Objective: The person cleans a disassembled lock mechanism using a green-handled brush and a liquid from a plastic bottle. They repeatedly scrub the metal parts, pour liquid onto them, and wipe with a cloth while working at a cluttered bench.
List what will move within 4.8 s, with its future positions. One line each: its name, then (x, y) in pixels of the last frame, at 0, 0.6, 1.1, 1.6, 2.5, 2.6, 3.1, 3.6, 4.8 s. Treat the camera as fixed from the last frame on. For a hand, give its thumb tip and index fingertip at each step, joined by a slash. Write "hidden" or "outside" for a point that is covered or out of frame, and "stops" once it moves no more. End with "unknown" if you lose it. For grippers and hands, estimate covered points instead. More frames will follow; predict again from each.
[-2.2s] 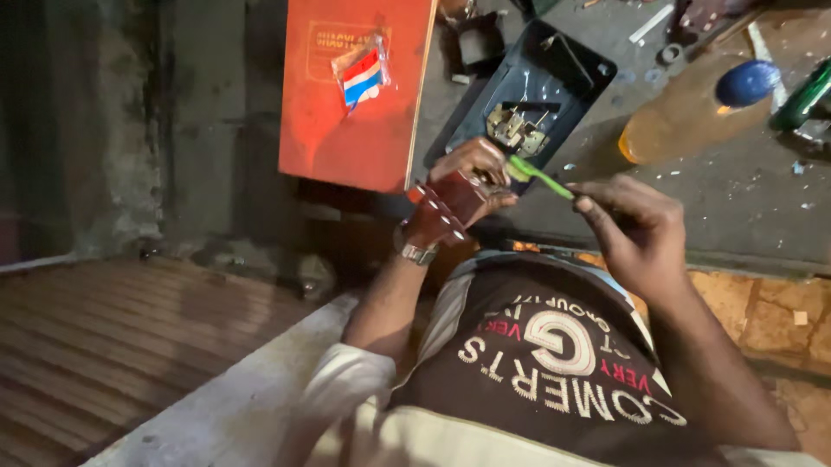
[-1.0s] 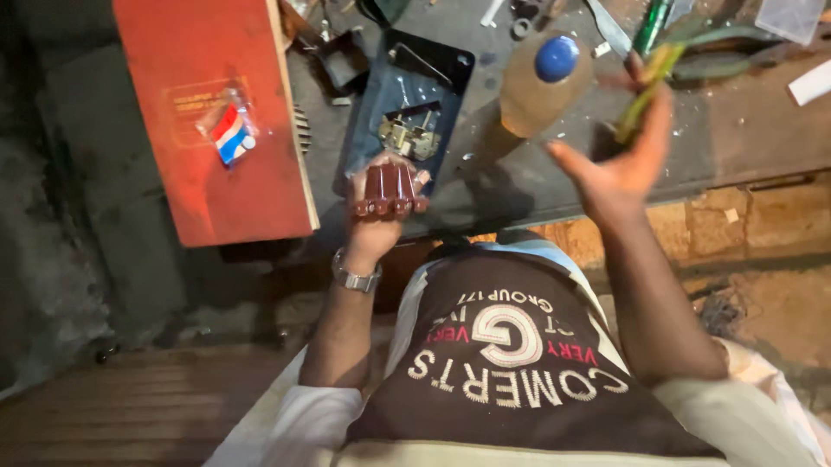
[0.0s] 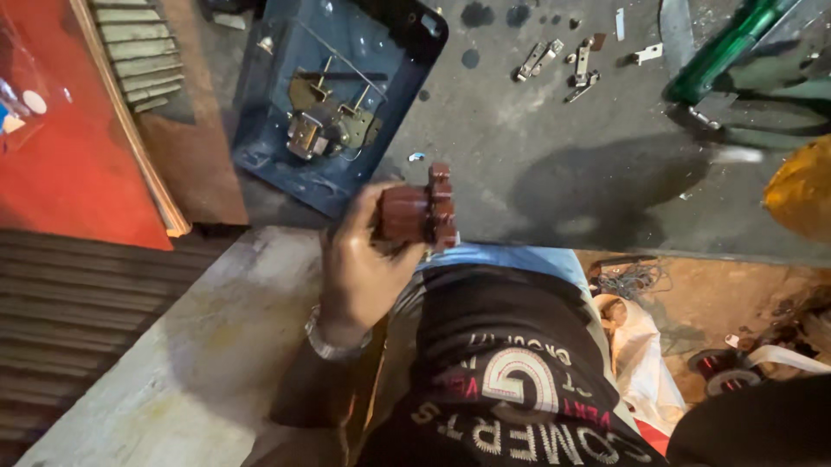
green toothbrush: hidden hidden (750, 237) outside (470, 217) (444, 173) (365, 219) (510, 91) (374, 141)
plastic bottle with blue cap: (805, 192) (779, 177) (685, 227) (671, 222) stops
brown block with brass frame: (415, 213) (514, 56) (502, 67) (490, 80) stops
flat brown plastic plate: hidden hidden hidden hidden (327, 184) (353, 175) (352, 133) hidden (319, 162)
left hand: (427, 227)/(405, 184) (511, 78)/(486, 4) outside outside (270, 111)/(337, 77) (258, 98)/(362, 85) (240, 36)/outside (367, 206)/(341, 91) (163, 98)/(262, 48)
right hand: (697, 250)/(800, 231) (781, 254)/outside (633, 237)/(789, 171) (709, 257)/outside (404, 231)/(409, 196) (377, 211)/(386, 169) (378, 204)/(337, 165) (424, 124)/(420, 94) (418, 205)/(386, 182)

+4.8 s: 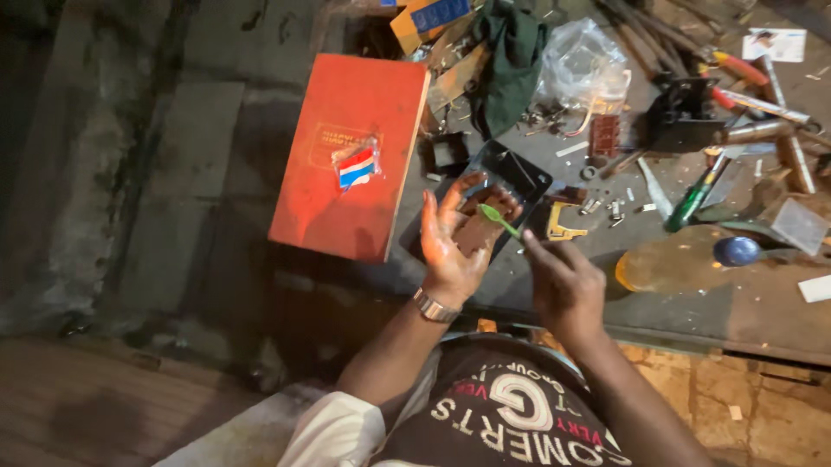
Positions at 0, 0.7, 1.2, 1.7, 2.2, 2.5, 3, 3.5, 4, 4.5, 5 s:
green toothbrush: (508, 226) (484, 244) (482, 257) (502, 245) (505, 235) (504, 238) (553, 215) (487, 262) (485, 260) (478, 258) (473, 270)
flat brown plastic plate: (483, 226) (464, 213) (455, 214) (461, 237) (472, 248) (470, 250) (499, 245) (487, 232) (479, 229) (468, 223) (471, 219)
left hand: (418, 190)/(475, 174) (405, 187)/(455, 181) (399, 186)/(440, 181) (417, 202)/(457, 203) (410, 224)/(458, 181) (423, 248)/(440, 187) (454, 239)/(475, 193) (415, 207)/(480, 177) (412, 217)/(459, 172) (405, 218)/(442, 167) (398, 198)/(455, 158)
right hand: (524, 271)/(513, 245) (514, 276)/(507, 251) (512, 283)/(503, 258) (529, 280)/(527, 257) (519, 286)/(512, 250) (522, 272)/(525, 250) (518, 255)/(516, 265) (524, 271)/(524, 276) (515, 270)/(515, 266) (514, 272)/(510, 266) (507, 271)/(504, 269)

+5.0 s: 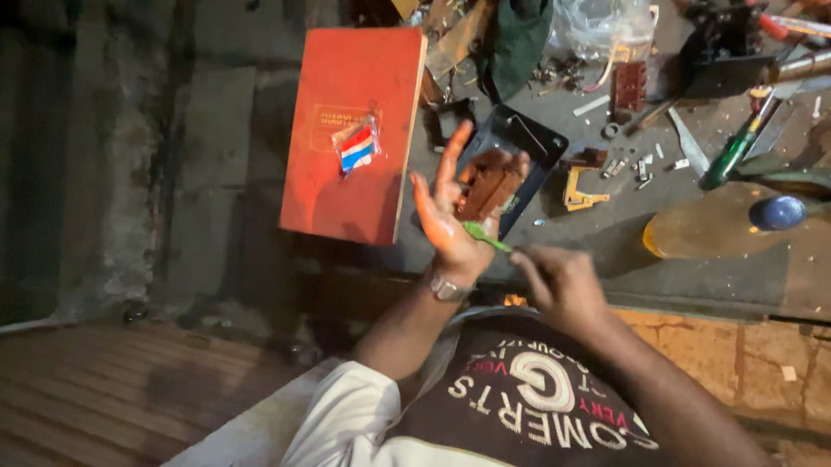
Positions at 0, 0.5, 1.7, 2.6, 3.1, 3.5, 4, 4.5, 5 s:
green toothbrush: (495, 243) (496, 247) outside outside outside (677, 201) (629, 177) (538, 274) (563, 230)
flat brown plastic plate: (490, 189) (491, 198) hidden hidden (588, 119) stops
ribbed brown plastic plate: (630, 84) (630, 84) hidden hidden (590, 65) (582, 208) (542, 223) (511, 221) (534, 236)
left hand: (409, 174)/(468, 125) (417, 174)/(475, 129) (632, 86)/(614, 55) (605, 89)/(594, 59) (589, 61)/(591, 46) (559, 151)/(576, 172) (510, 208)/(530, 202) (427, 176)/(505, 145) (524, 211)/(555, 183)
right hand: (531, 242)/(529, 240) (532, 250)/(533, 250) outside outside/(823, 397) outside (606, 248)/(621, 225) (579, 215)/(567, 213) (543, 258)/(538, 232) (535, 253)/(560, 223)

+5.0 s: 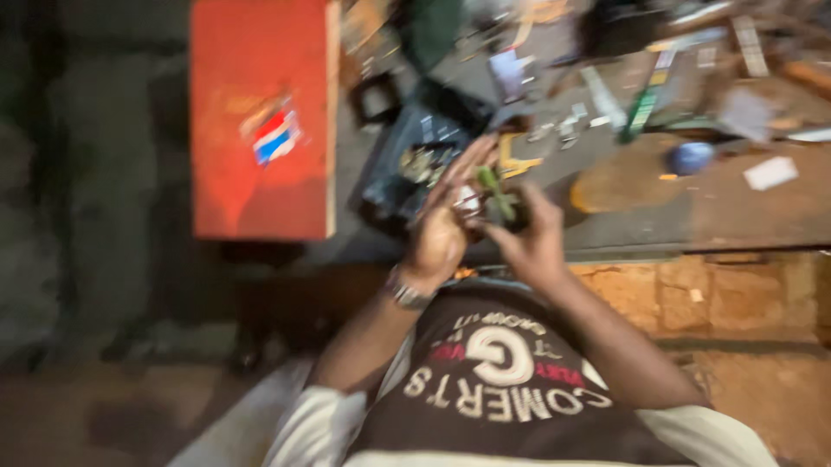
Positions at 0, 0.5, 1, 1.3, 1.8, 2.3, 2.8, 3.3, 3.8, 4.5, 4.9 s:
green toothbrush: (497, 195) (463, 205) (473, 179) (508, 159) (499, 165) (498, 169) (513, 152) (491, 191) (490, 177) (494, 168) (482, 179)
ribbed brown plastic plate: (470, 204) (458, 212) (474, 196) (504, 181) (498, 188) (493, 193) (505, 177) (485, 202) hidden hidden hidden
left hand: (457, 180)/(483, 148) (434, 182)/(481, 157) (432, 185)/(485, 161) (443, 196)/(496, 166) (437, 202)/(493, 167) (442, 204)/(489, 168) (449, 229)/(486, 183) (431, 236)/(455, 167) (436, 230)/(469, 176) (446, 236)/(473, 181) (454, 248)/(466, 179)
right hand: (473, 221)/(493, 188) (465, 236)/(472, 195) (471, 222)/(483, 181) (500, 204)/(520, 159) (498, 210)/(515, 159) (502, 208)/(516, 162) (508, 195)/(529, 146) (495, 213)/(505, 166) (491, 214)/(504, 168) (491, 205)/(507, 162) (477, 215)/(497, 167)

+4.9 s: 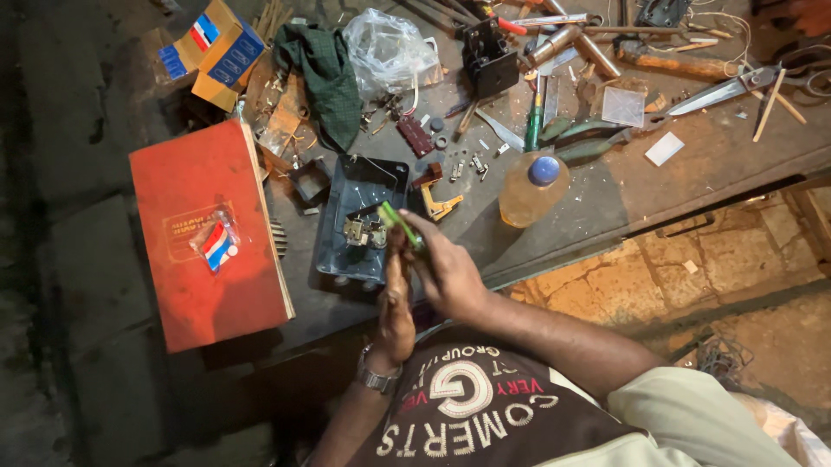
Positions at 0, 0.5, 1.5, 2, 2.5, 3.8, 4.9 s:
green toothbrush: (403, 226) (423, 219) (426, 215) (426, 216) (386, 263) (375, 277) (394, 240)
ribbed brown plastic plate: hidden hidden (393, 247) (381, 240) (367, 242) (336, 242) (369, 261)
left hand: (386, 294)/(391, 229) (399, 296)/(393, 220) (347, 238)/(372, 202) (330, 247)/(377, 205) (338, 239)/(359, 210) (265, 279)/(320, 202) (280, 259)/(357, 219)
right hand: (410, 257)/(409, 212) (419, 251)/(421, 210) (413, 253)/(408, 237) (419, 247)/(415, 234) (430, 281)/(401, 262) (423, 294)/(385, 274) (448, 258)/(415, 247)

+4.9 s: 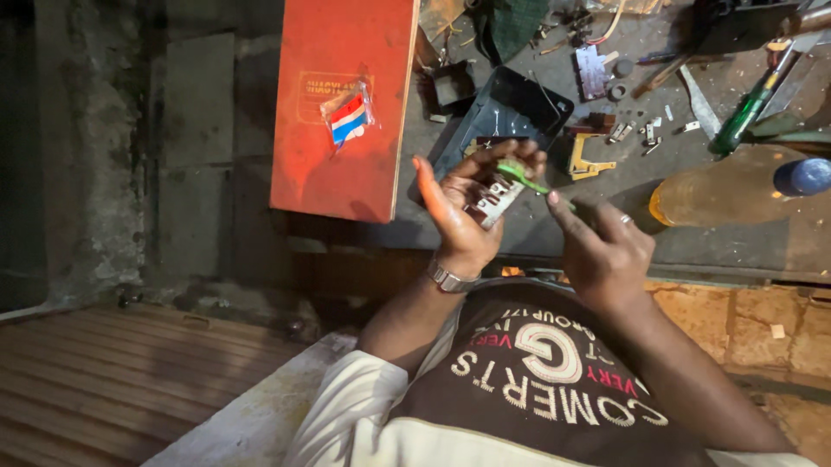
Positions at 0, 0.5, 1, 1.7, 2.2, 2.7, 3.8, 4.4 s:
green toothbrush: (530, 183) (539, 188) (526, 183) (536, 204) (522, 206) (509, 205) (534, 213) (499, 217)
ribbed brown plastic plate: (497, 195) (481, 189) (481, 193) (474, 195) (495, 210) (485, 205) (470, 196) (484, 203)
left hand: (409, 158)/(506, 146) (393, 164)/(490, 147) (395, 168)/(484, 141) (389, 162)/(475, 135) (410, 166)/(495, 141) (407, 170)/(483, 146) (385, 169)/(451, 141) (399, 171)/(467, 147)
right hand: (576, 224)/(552, 199) (567, 225)/(555, 198) (562, 230)/(544, 195) (581, 254)/(557, 214) (559, 251)/(543, 218) (552, 243)/(531, 215) (564, 249)/(552, 220) (542, 254)/(520, 220)

